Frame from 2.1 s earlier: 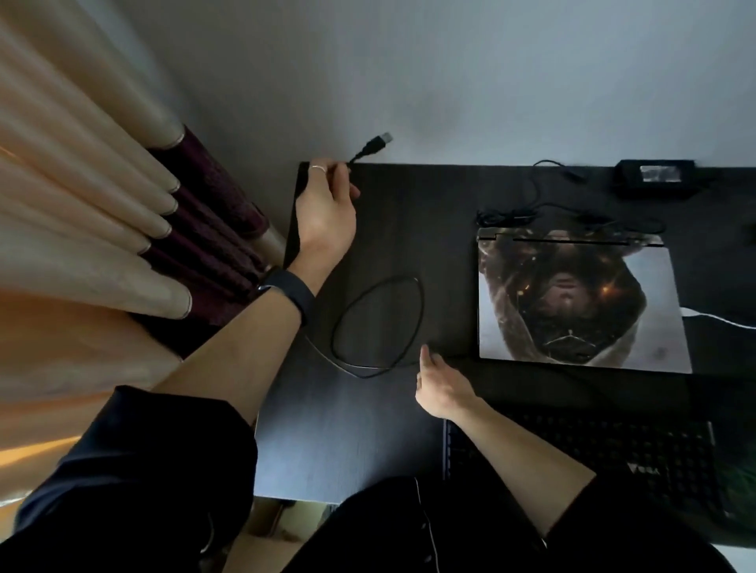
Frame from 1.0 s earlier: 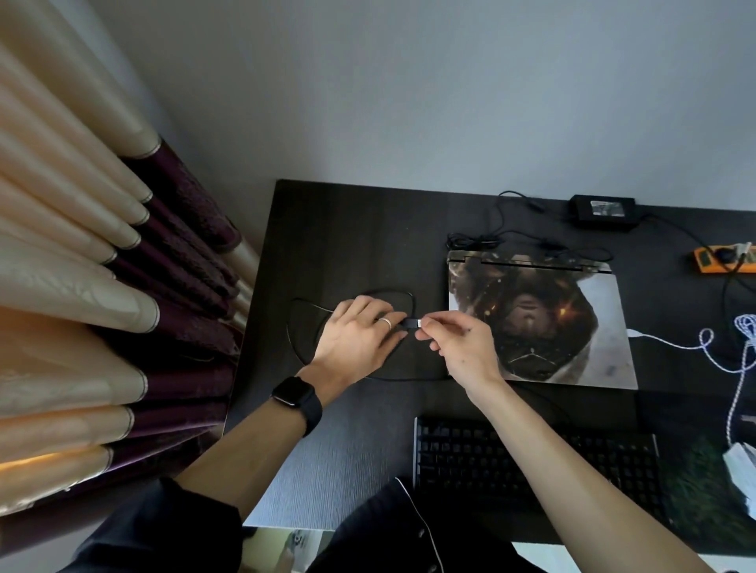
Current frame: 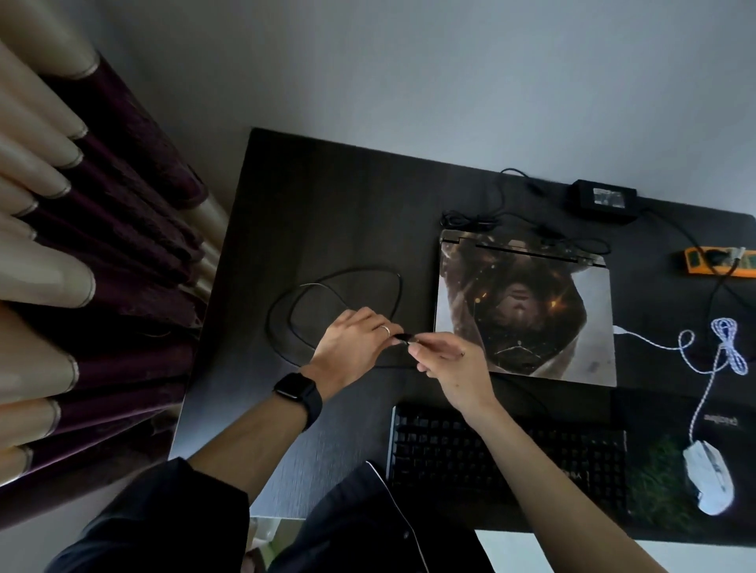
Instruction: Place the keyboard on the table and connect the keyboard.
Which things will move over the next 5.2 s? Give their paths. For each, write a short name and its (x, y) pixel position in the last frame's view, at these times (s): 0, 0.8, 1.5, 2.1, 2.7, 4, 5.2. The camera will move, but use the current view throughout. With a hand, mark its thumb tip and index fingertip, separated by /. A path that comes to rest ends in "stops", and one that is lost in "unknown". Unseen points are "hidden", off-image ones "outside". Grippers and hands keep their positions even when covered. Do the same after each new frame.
black keyboard cable with USB plug: (403, 338) (407, 330) (421, 307) stops
left hand: (395, 336)/(396, 330) (394, 324)/(393, 322) (410, 312)/(411, 306) (407, 301)/(414, 298) (408, 298)/(412, 299) (341, 366)/(293, 335) (407, 433)/(376, 412)
right hand: (413, 348)/(414, 341) (432, 341)/(430, 334) (449, 281)/(460, 269) (447, 278)/(459, 268) (447, 277)/(460, 267) (436, 333)/(452, 309) (545, 507)/(572, 478)

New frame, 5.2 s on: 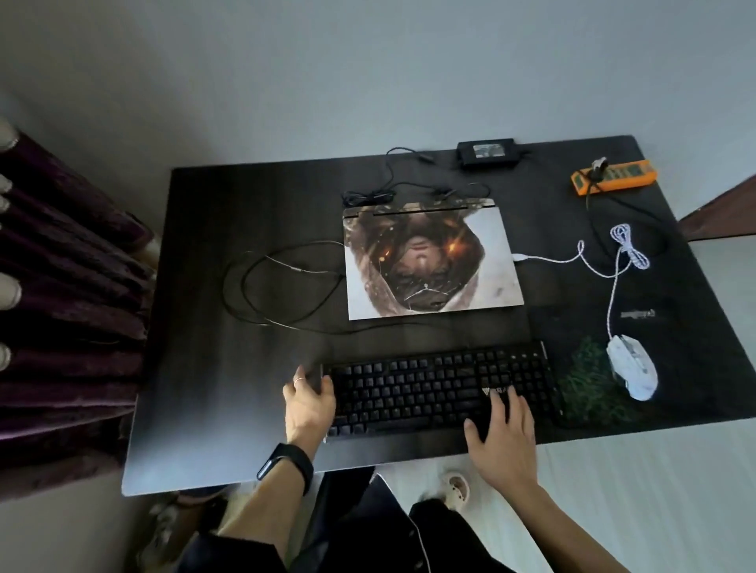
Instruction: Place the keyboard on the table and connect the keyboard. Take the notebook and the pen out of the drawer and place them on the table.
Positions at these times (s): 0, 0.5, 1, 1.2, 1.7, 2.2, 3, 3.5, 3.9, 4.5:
black keyboard: (435, 389) (456, 390) (460, 396) (458, 399) (456, 404) (463, 410) (493, 459) hidden hidden hidden
left hand: (327, 379)/(303, 371) (385, 436)/(340, 395) (375, 436)/(335, 399) (369, 438)/(334, 400) (366, 440)/(336, 402) (367, 443)/(340, 403) (749, 569)/outside unknown
right hand: (469, 421)/(495, 392) (520, 451)/(537, 410) (517, 459)/(533, 416) (514, 464)/(526, 421) (519, 466)/(524, 423) (522, 470)/(529, 429) outside unknown

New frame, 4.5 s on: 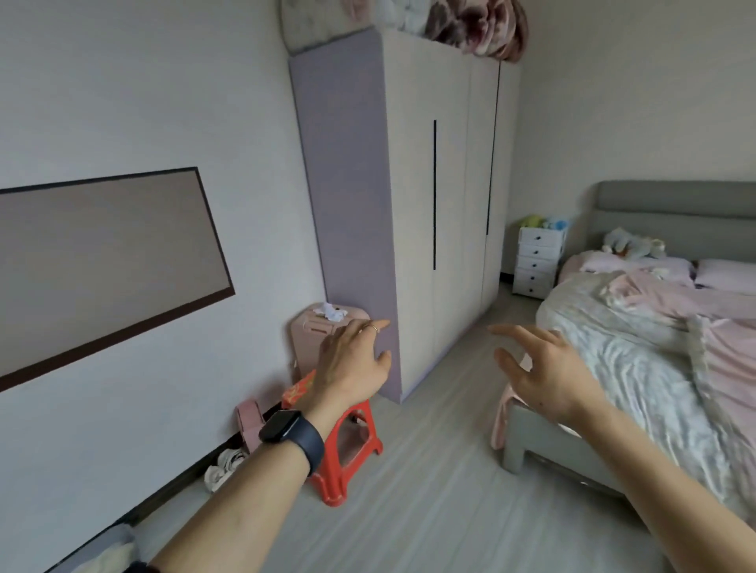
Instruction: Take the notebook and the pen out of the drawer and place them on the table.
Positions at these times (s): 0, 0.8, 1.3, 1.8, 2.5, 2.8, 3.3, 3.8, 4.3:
left hand: (386, 351)/(387, 319) (414, 222)/(414, 210) (458, 197)/(461, 190) (489, 195)/(491, 191) (522, 206)/(524, 205) (529, 215)/(530, 216) (536, 220)/(536, 222) (539, 234)/(538, 237) (539, 237)/(540, 238)
right hand: (500, 356)/(491, 333) (457, 216)/(457, 216) (492, 198)/(491, 197) (512, 191)/(513, 190) (542, 203)/(543, 203) (545, 211)/(546, 213) (552, 219)/(556, 221) (554, 232)/(557, 229) (553, 230)/(557, 229)

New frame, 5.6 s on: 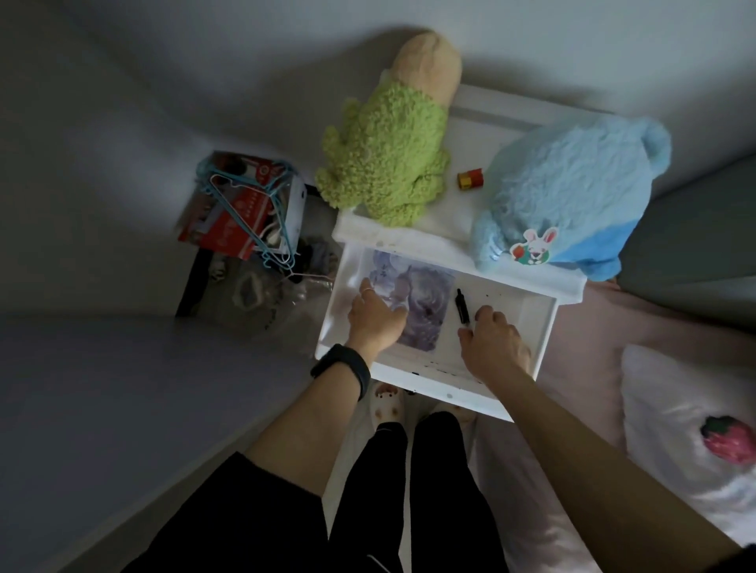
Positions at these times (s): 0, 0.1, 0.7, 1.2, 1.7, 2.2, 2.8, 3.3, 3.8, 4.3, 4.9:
white plastic drawer with black knob: (435, 331) (435, 331) (435, 331) (435, 331) (441, 326) (449, 299) (451, 274) (451, 274) hidden hidden hidden
purple illustrated notebook: (410, 300) (412, 302) (380, 352) outside outside outside outside hidden hidden hidden hidden
black pen: (464, 314) (463, 319) (471, 378) (430, 464) (417, 399) (444, 344) (455, 405) outside outside hidden hidden
left hand: (403, 304)/(365, 280) (403, 304)/(366, 279) (368, 308)/(348, 320) (282, 501)/(273, 497) (312, 521)/(304, 514) (295, 494)/(287, 488) (326, 543)/(318, 528) outside outside unknown
right hand: (463, 327)/(478, 322) (464, 327)/(477, 328) (467, 373)/(461, 381) (419, 461)/(434, 462) (411, 397)/(410, 401) (431, 337)/(431, 340) (443, 406)/(449, 415) outside outside unknown

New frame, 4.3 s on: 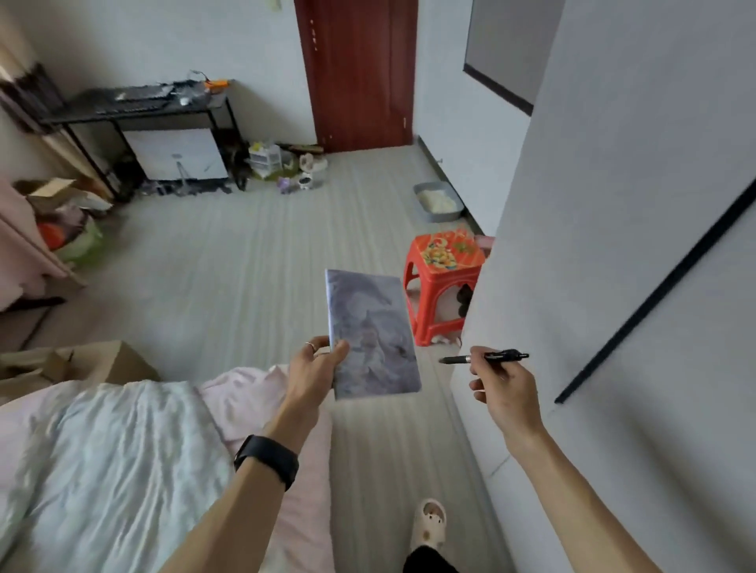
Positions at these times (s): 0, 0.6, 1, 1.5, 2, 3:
purple illustrated notebook: (372, 334) (254, 196) (257, 135) (223, 92) (164, 73) (54, 74)
black pen: (484, 358) (349, 174) (319, 129) (276, 90) (217, 67) (109, 72)
left hand: (348, 344)/(346, 346) (240, 202)/(240, 206) (245, 138)/(247, 142) (214, 94)/(215, 96) (155, 75)/(156, 74) (43, 70)/(43, 75)
right hand: (475, 354)/(468, 362) (344, 171)/(345, 182) (315, 127)/(315, 136) (272, 89)/(274, 98) (212, 65)/(217, 74) (107, 72)/(109, 75)

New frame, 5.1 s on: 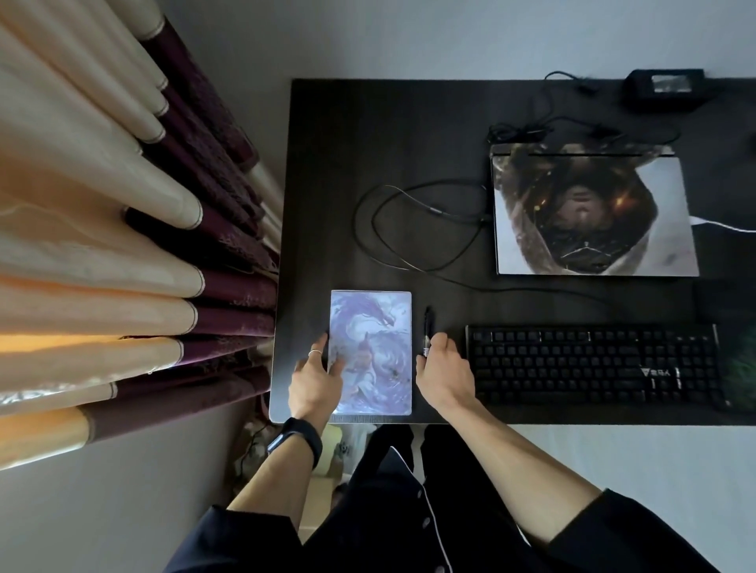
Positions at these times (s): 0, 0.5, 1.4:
left hand: (341, 354)/(321, 334) (333, 363)/(314, 340) (587, 402)/(556, 360)
right hand: (420, 356)/(436, 348) (422, 363)/(439, 349) (684, 416)/(683, 371)

